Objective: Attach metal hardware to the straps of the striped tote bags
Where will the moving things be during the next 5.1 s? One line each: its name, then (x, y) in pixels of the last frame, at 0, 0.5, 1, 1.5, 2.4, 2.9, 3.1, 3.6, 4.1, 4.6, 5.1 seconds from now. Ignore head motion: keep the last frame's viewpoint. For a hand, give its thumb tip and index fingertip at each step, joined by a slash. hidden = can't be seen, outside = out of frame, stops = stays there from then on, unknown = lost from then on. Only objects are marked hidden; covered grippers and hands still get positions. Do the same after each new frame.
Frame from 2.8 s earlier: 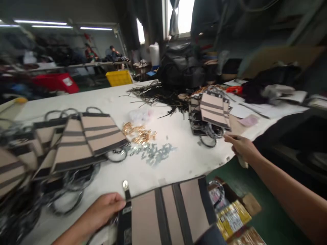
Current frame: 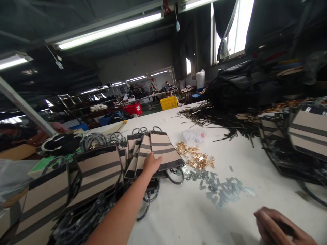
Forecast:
striped tote bag with black handles: (165, 150) (166, 150) (161, 136) hidden outside outside outside outside outside outside outside
left hand: (161, 156)/(156, 153) (158, 140)/(154, 138) (152, 121)/(152, 119) unknown

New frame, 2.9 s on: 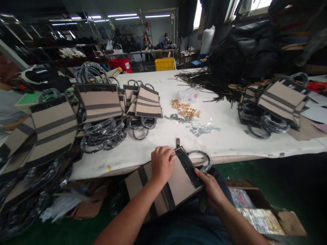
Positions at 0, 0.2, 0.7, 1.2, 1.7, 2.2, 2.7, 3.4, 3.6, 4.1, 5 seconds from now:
striped tote bag with black handles: (161, 185) (158, 183) (158, 182) (158, 181) (163, 169) (170, 162) (155, 175) (157, 180) (157, 181) (157, 183) (156, 179)
flat metal hand tool: (203, 201) (206, 177) hidden hidden hidden hidden hidden (221, 126) (216, 127) (182, 145) (203, 121)
rectangular silver backing plate: hidden hidden hidden hidden hidden hidden hidden hidden (204, 128) (175, 150) (179, 151)
left hand: (174, 157)/(176, 151) (176, 164)/(178, 155) (179, 166)/(178, 152) (178, 166)/(177, 151) (174, 163)/(176, 149) (171, 161)/(175, 150) (177, 164)/(177, 150) (178, 167)/(177, 152) (178, 167)/(177, 152) (176, 163)/(175, 150) (174, 153)/(177, 152)
right hand: (195, 169)/(193, 178) (197, 172)/(198, 178) (184, 156)/(180, 149) (184, 157)/(179, 149) (183, 157)/(178, 147) (187, 152)/(183, 143) (217, 129)/(219, 130) (217, 130)/(218, 130) (206, 130)/(206, 129) (180, 151)/(177, 152) (197, 125)/(197, 126)

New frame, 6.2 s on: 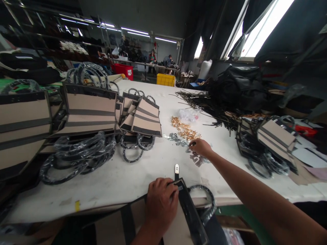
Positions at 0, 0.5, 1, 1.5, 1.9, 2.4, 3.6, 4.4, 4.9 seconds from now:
striped tote bag with black handles: (148, 221) (145, 228) (146, 230) (149, 237) (149, 239) (148, 238) hidden (148, 238) (148, 238)
flat metal hand tool: hidden hidden hidden (204, 199) (201, 208) (204, 205) hidden (206, 213) (199, 211)
square silver backing plate: hidden (191, 146) (194, 145) (193, 213) (190, 212) (193, 210) (193, 213) (192, 215) (188, 214)
right hand: (192, 147)/(190, 146) (193, 150)/(192, 149) (197, 148)/(195, 147) (195, 208)/(193, 206) (194, 212)/(187, 205) (196, 208)/(192, 204) (196, 213)/(195, 217) (194, 214)/(192, 212) (190, 212)/(187, 210)

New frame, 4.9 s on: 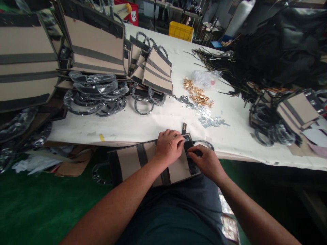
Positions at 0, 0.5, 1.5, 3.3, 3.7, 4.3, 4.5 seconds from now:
striped tote bag with black handles: (154, 163) (154, 162) (158, 162) hidden (159, 167) (161, 168) (162, 167)
flat metal hand tool: (198, 153) (196, 152) (196, 131) (193, 131) (204, 127) (200, 132) (203, 129)
right hand: (190, 153)/(188, 152) (189, 152)/(188, 151) (201, 114)/(204, 128) (179, 126)/(184, 139) (198, 117)/(202, 132) (191, 126)/(195, 138) (196, 124)/(199, 136)

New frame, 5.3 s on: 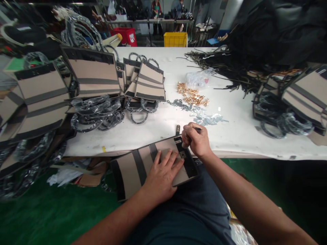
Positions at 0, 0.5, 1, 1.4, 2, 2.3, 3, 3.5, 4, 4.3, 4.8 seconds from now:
striped tote bag with black handles: (153, 167) (154, 167) (153, 165) (152, 167) (150, 168) (150, 169) (149, 169) (144, 159) (96, 219) (133, 196) (162, 198)
flat metal hand tool: (193, 135) (198, 139) (195, 142) (192, 142) (184, 147) (173, 157) (187, 148) (246, 183) (209, 162) (215, 178) hidden
left hand: (181, 186)/(184, 161) (181, 184)/(184, 159) (180, 184)/(185, 157) (179, 185)/(185, 157) (177, 184)/(184, 159) (178, 182)/(184, 160) (176, 186)/(183, 161) (138, 169)/(143, 152) (29, 197)/(53, 159) (77, 178)/(96, 147) (37, 155)/(126, 151)
right hand: (183, 126)/(189, 138) (189, 133)/(194, 145) (186, 136)/(192, 148) (200, 127)/(202, 137) (169, 143)/(177, 154) (160, 155)/(169, 162) (176, 143)/(183, 155) (233, 167)/(228, 181) unknown

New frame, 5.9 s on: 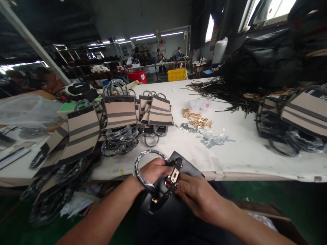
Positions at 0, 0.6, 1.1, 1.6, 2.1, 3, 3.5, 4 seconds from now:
striped tote bag with black handles: (171, 197) (183, 211) (192, 223) (190, 222) (186, 208) (173, 205) (173, 206) (175, 209)
left hand: (175, 171)/(171, 174) (186, 189)/(189, 187) (194, 194)/(200, 191) (194, 193)/(198, 194) (190, 190)/(192, 190) (183, 191)/(184, 179) (179, 191)/(181, 187) (181, 195)/(179, 195)
right hand: (178, 192)/(172, 197) (190, 178)/(196, 182) (194, 184)/(199, 187) (193, 183)/(199, 190) (196, 173)/(209, 189) (192, 171)/(208, 186) (187, 173)/(186, 171) (190, 186)/(190, 191)

